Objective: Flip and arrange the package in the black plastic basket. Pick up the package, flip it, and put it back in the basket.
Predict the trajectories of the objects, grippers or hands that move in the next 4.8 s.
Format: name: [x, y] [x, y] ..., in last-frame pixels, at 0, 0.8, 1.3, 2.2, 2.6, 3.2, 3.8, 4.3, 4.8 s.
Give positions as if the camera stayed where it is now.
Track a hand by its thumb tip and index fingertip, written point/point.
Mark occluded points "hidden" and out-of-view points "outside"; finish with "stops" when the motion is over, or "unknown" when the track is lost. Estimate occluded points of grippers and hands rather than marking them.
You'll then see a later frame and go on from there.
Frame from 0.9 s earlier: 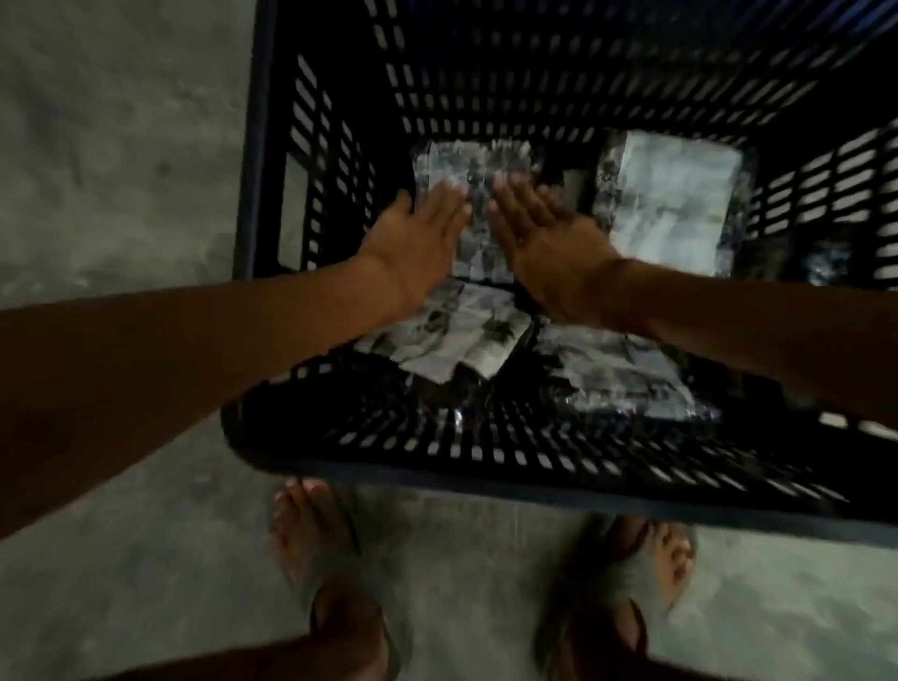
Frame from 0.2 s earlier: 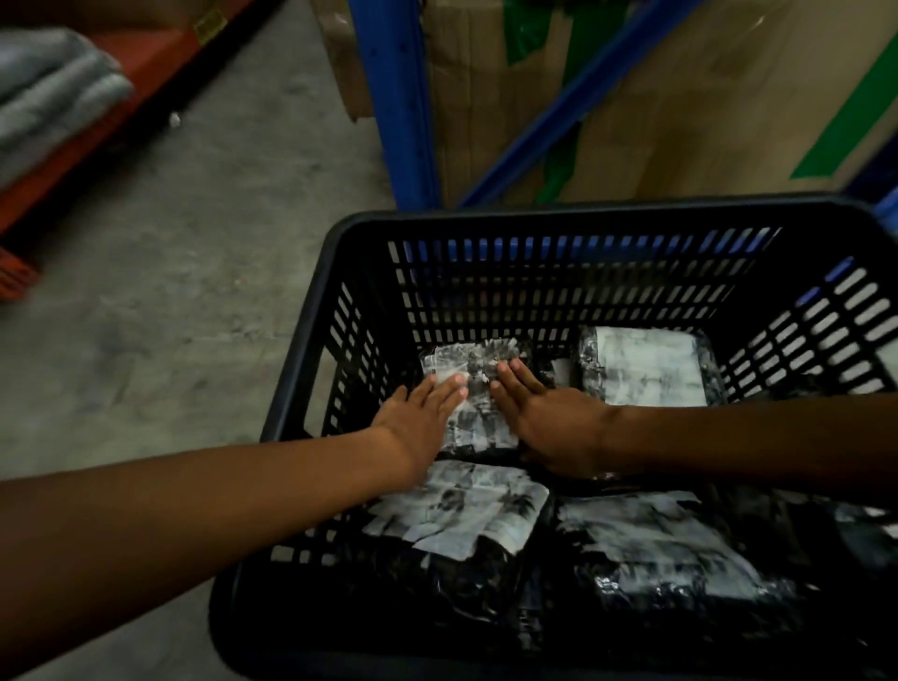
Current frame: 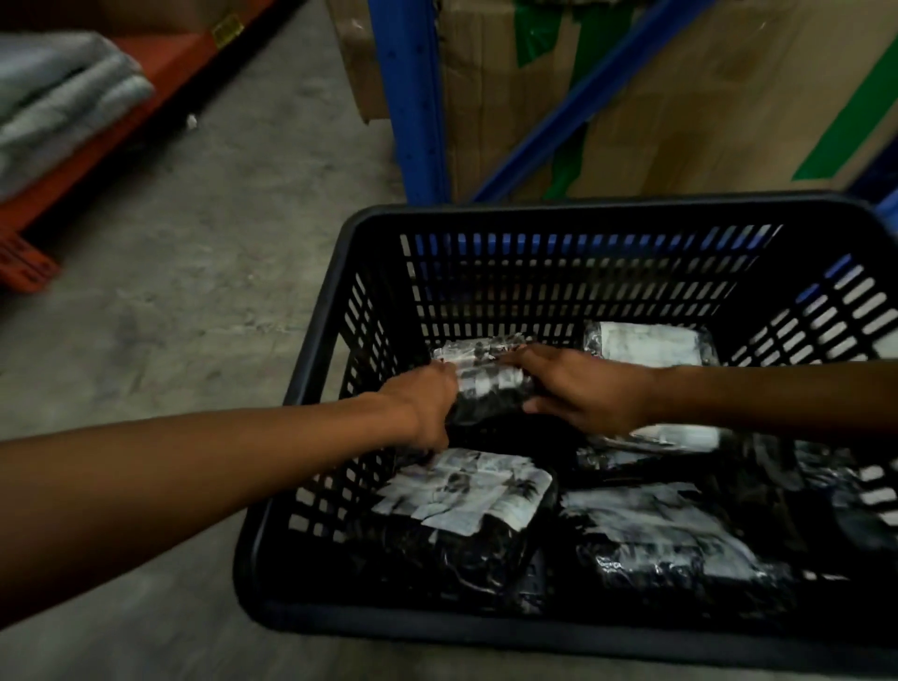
black wrapped package with white label: [484, 379] [475, 390] [473, 395] hidden hidden hidden hidden hidden hidden
black wrapped package with white label: [460, 517] [460, 517] [460, 517] [504, 453] [505, 386] [470, 387] [473, 435] stops
black wrapped package with white barcode label: [652, 362] [652, 362] [652, 362] [652, 362] [652, 362] [652, 362] [652, 362] [686, 329] [535, 400]
left hand: [441, 438]/[448, 373] [454, 359]/[434, 362] [453, 378]/[422, 340] [443, 415]/[451, 393] [465, 359]/[434, 354] [446, 353]/[412, 320] [609, 410]/[634, 344] [657, 336]/[639, 313] [513, 346]/[469, 358]
right hand: [520, 400]/[501, 356] [502, 397]/[503, 374] [503, 404]/[523, 370] [571, 437]/[536, 372] [553, 325]/[541, 348] [502, 361]/[513, 351] [670, 415]/[666, 348] [729, 364]/[718, 310] [562, 385]/[552, 339]

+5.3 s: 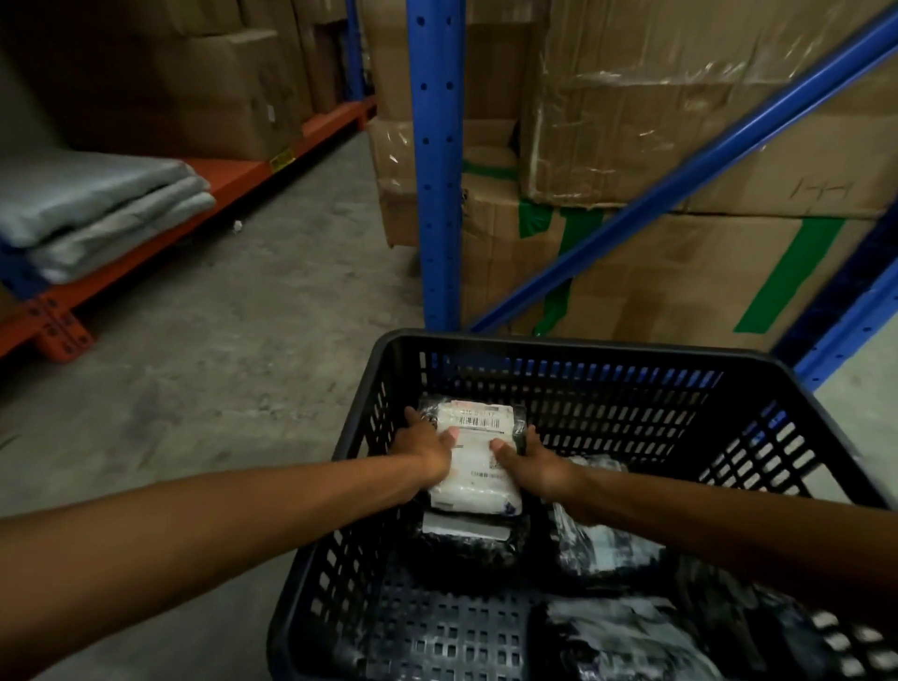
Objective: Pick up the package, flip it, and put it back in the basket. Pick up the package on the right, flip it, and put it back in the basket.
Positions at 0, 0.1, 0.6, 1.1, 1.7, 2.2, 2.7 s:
black wrapped package with white label: [606, 534] [606, 534] [606, 534] [606, 534] [637, 499] [611, 489] [601, 525]
left hand: [451, 424]/[405, 404] [450, 427]/[409, 391] [565, 569]/[577, 492] [562, 533]/[555, 478] [596, 392]/[593, 437] [581, 469]/[561, 459] [588, 524]/[563, 489]
right hand: [488, 436]/[525, 422] [497, 435]/[514, 427] [656, 545]/[630, 492] [622, 535]/[607, 488] [676, 448]/[643, 458] [623, 460]/[633, 452] [622, 509]/[646, 456]

